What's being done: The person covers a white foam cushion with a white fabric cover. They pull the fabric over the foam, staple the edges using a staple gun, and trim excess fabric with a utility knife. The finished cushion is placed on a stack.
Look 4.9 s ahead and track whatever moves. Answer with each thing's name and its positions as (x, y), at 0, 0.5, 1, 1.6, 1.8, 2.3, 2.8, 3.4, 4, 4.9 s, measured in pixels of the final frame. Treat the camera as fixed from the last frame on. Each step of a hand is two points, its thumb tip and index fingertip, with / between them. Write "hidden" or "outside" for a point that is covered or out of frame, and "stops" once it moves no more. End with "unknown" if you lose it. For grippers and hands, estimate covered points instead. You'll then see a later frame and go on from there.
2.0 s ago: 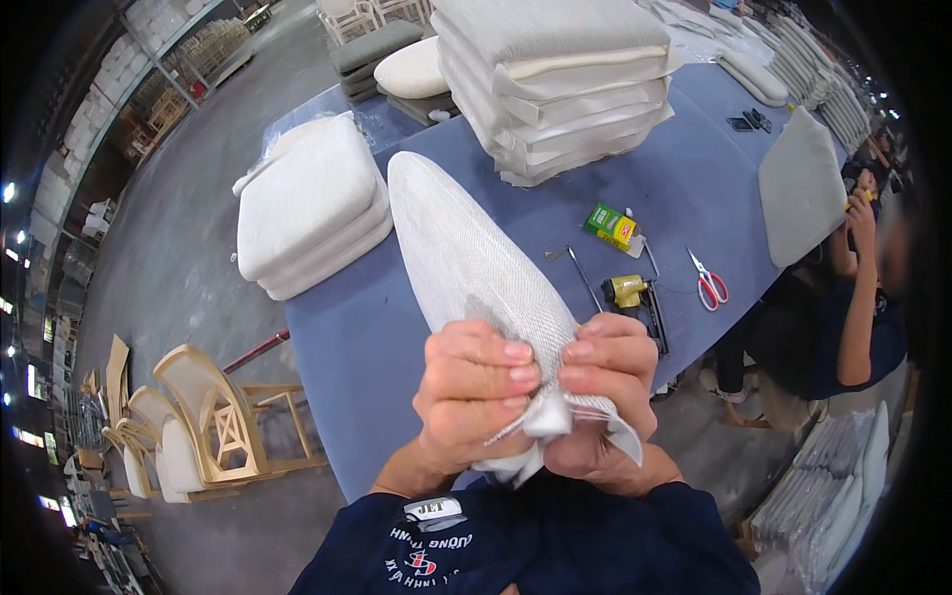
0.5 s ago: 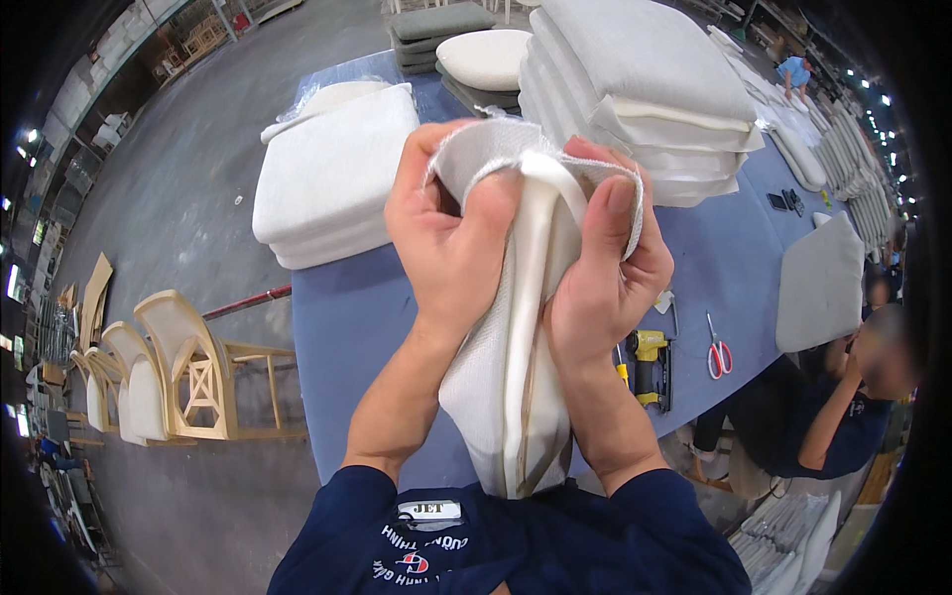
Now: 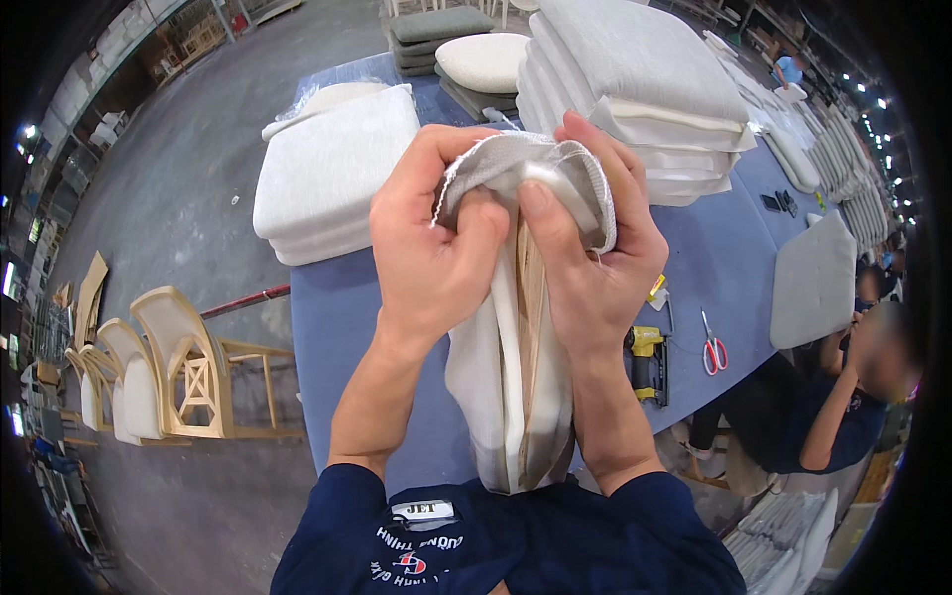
white fabric-covered foam cushion: (513, 327) (518, 304) (540, 238) (562, 200) (561, 207) (572, 242) (572, 239) (567, 203) (543, 204) (550, 227)
left hand: (478, 196)/(491, 146) (507, 212)/(507, 177) (572, 259)/(567, 256) (603, 254)/(579, 259) (583, 226)/(568, 236) (578, 239)/(562, 253) (584, 245)/(569, 263) (609, 299)/(581, 303) (616, 312)/(577, 312) (566, 310)/(551, 269)
right hand: (537, 178)/(560, 130) (526, 214)/(539, 185) (619, 257)/(606, 236) (647, 266)/(612, 246) (667, 198)/(632, 177) (607, 275)/(623, 215) (603, 254)/(638, 200) (588, 327)/(608, 287) (612, 329)/(602, 320) (591, 285)/(588, 297)

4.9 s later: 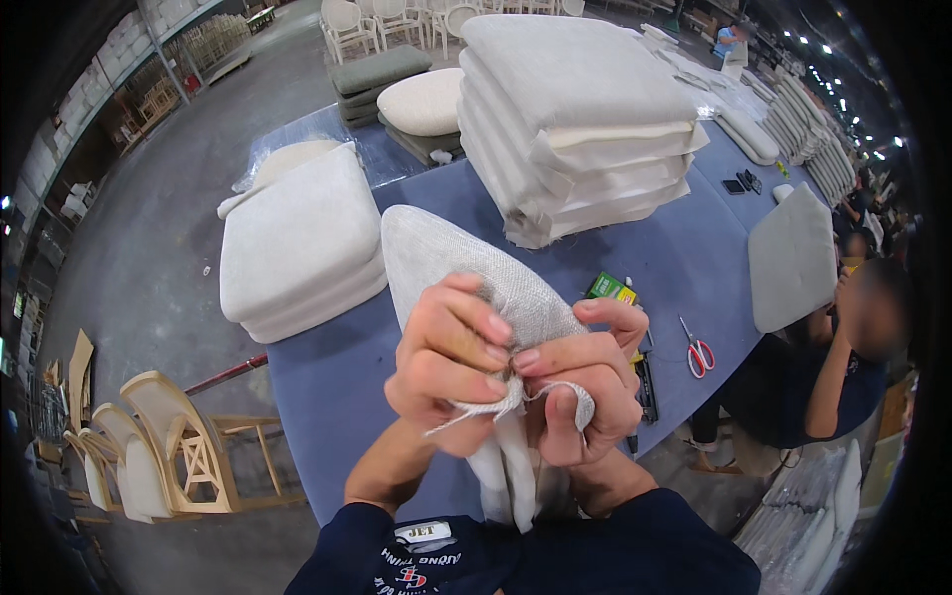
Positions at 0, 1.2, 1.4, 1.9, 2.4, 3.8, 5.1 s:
white fabric-covered foam cushion: (483, 327) (485, 418) (474, 449) (467, 467) (469, 479) (451, 459) (450, 444)
yellow and black staple gun: (644, 390) (644, 390) (644, 390) (625, 375) (658, 369) outside (664, 551)
left hand: (507, 414)/(486, 378) (501, 420)/(519, 347) (490, 462)/(500, 379) (498, 482)/(509, 411) (479, 474)/(497, 405) (515, 467)/(557, 424) (515, 474)/(567, 417)
right hand: (534, 378)/(534, 388) (534, 532)/(527, 500) (643, 379)/(636, 364) (626, 392)/(644, 359) (652, 360)/(657, 339) (677, 554)/(613, 540) (666, 536)/(611, 517)

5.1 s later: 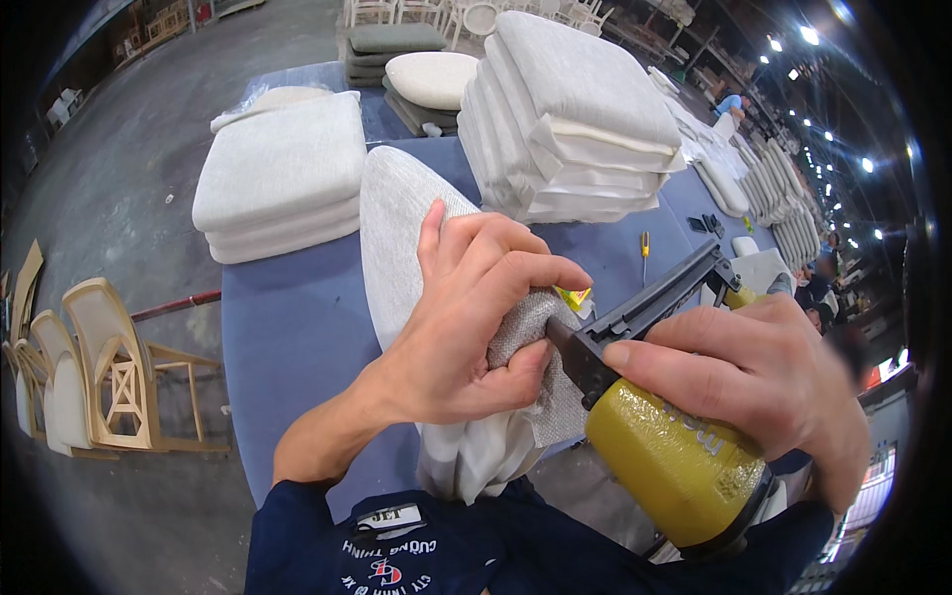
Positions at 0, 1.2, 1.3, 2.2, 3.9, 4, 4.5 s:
white fabric-covered foam cushion: (446, 312) (411, 397) (408, 395) (439, 383) (285, 413) (282, 412) (400, 367)
yellow and black staple gun: (669, 409) (602, 389) (596, 387) (590, 388) (593, 411) stops
left hand: (503, 357)/(565, 287) (398, 427)/(422, 323) (390, 421)/(414, 322) (371, 405)/(353, 282) (129, 476)/(130, 432) (131, 479)/(133, 435) (300, 465)/(319, 447)
right hand: (663, 407)/(623, 355) (597, 392)/(611, 361) (591, 395)/(606, 365) (571, 395)/(594, 374) (430, 310)/(388, 314) (428, 305)/(386, 313) (374, 272)/(329, 289)

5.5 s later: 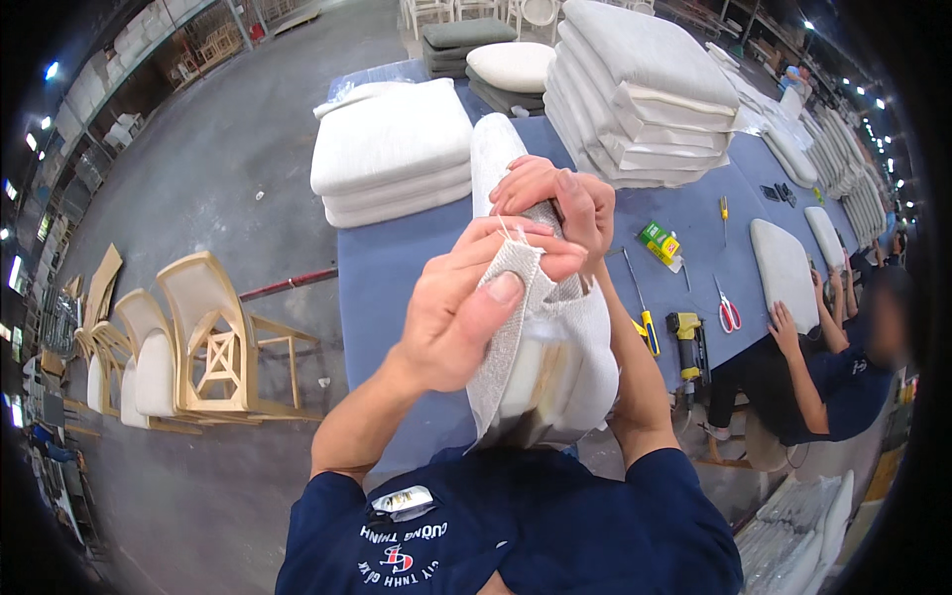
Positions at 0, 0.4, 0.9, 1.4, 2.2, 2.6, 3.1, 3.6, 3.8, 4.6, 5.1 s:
white fabric-covered foam cushion: (533, 297) (551, 285) (566, 287) (557, 282) (557, 272) (564, 275) (574, 278) (588, 282) (587, 273) (590, 284) (563, 280)
tuft of white batting: hidden hidden hidden hidden (666, 337) (660, 338) (684, 412) (702, 399) (757, 481) (560, 460) (652, 292)
left hand: (506, 294)/(561, 269) (559, 231)/(605, 235) (605, 253)/(617, 259) (601, 244)/(617, 243) (627, 238)/(643, 243) (650, 248)/(661, 252) (671, 283)/(669, 271) (665, 294)/(677, 283) (660, 252)/(662, 242) (633, 229)/(650, 228) (579, 219)/(596, 221)
right hand: (561, 179)/(519, 217) (658, 305)/(678, 248) (638, 314)/(642, 237) (614, 330)/(634, 293) (654, 340)/(671, 286) (671, 338)/(667, 296) (675, 384)/(686, 372) (674, 382)/(696, 362) (758, 504)/(763, 485) (607, 433)/(595, 424) (627, 304)/(658, 230)

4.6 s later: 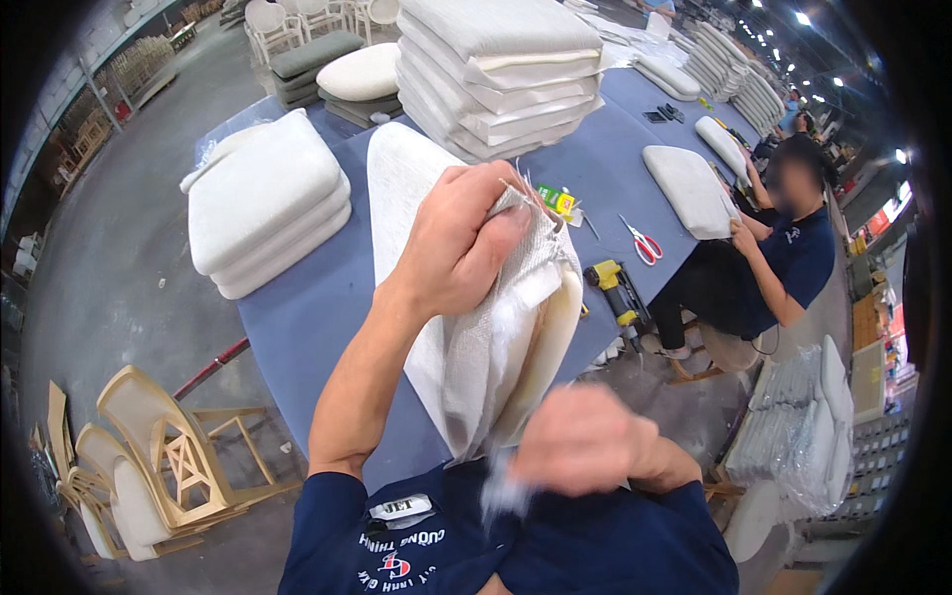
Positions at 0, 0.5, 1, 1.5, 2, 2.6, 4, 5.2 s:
white fabric-covered foam cushion: (473, 297) (436, 314) (383, 326) (355, 320) (354, 309) (378, 318) (336, 275) (326, 172)
tuft of white batting: (506, 488) (540, 294) (467, 301) (449, 349) (452, 295) (516, 431) (476, 350) (417, 177)
left hand: (503, 223)/(523, 214) (431, 241)/(452, 235) (394, 356)/(366, 285) (423, 401)/(363, 408) (380, 350)/(325, 270) (440, 407)/(413, 409) (408, 316)/(373, 270) (396, 232)/(341, 150)
right hand: (546, 442)/(527, 443) (516, 313)/(524, 224) (426, 330)/(412, 238) (413, 389)/(388, 287) (384, 347)/(422, 268) (431, 417)/(474, 403) (428, 347)/(429, 332) (400, 174)/(387, 183)

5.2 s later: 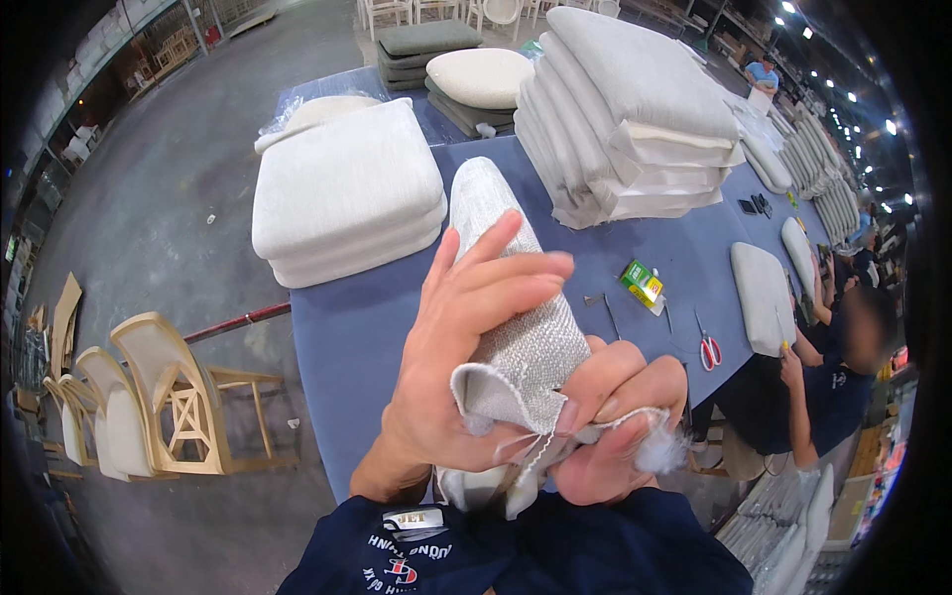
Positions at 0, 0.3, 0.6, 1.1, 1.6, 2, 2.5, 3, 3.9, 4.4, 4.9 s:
white fabric-covered foam cushion: (513, 327) (529, 352) (543, 347) (531, 329) (519, 327) (535, 347) (541, 385) (556, 381) (580, 388) (597, 381) (594, 404)
yellow and black staple gun: (670, 390) (670, 390) (670, 390) (670, 390) (670, 390) (670, 390) (670, 390) (670, 390) (668, 382) (664, 376) (774, 431)
tuft of white batting: (662, 451) (703, 397) (687, 461) (646, 511) (601, 526) (598, 507) hidden hidden hidden hidden hidden
left hand: (566, 411)/(541, 301) (572, 423)/(568, 351) (594, 421)/(589, 372) (596, 400)/(583, 432) (609, 383)/(575, 437) (532, 458)/(536, 452) (587, 440)/(623, 347) (600, 420)/(625, 376) (616, 454)/(649, 408) (629, 443)/(661, 394) (631, 444)/(682, 405)
right hand: (646, 439)/(613, 416) (702, 371)/(661, 389) (680, 450)/(638, 449) (601, 501)/(589, 488) (529, 508)/(535, 486) (535, 470)/(539, 455) (510, 488)/(555, 474) (708, 501)/(664, 482) (656, 390)/(679, 373) (661, 385)/(678, 359) (744, 448)/(763, 386)

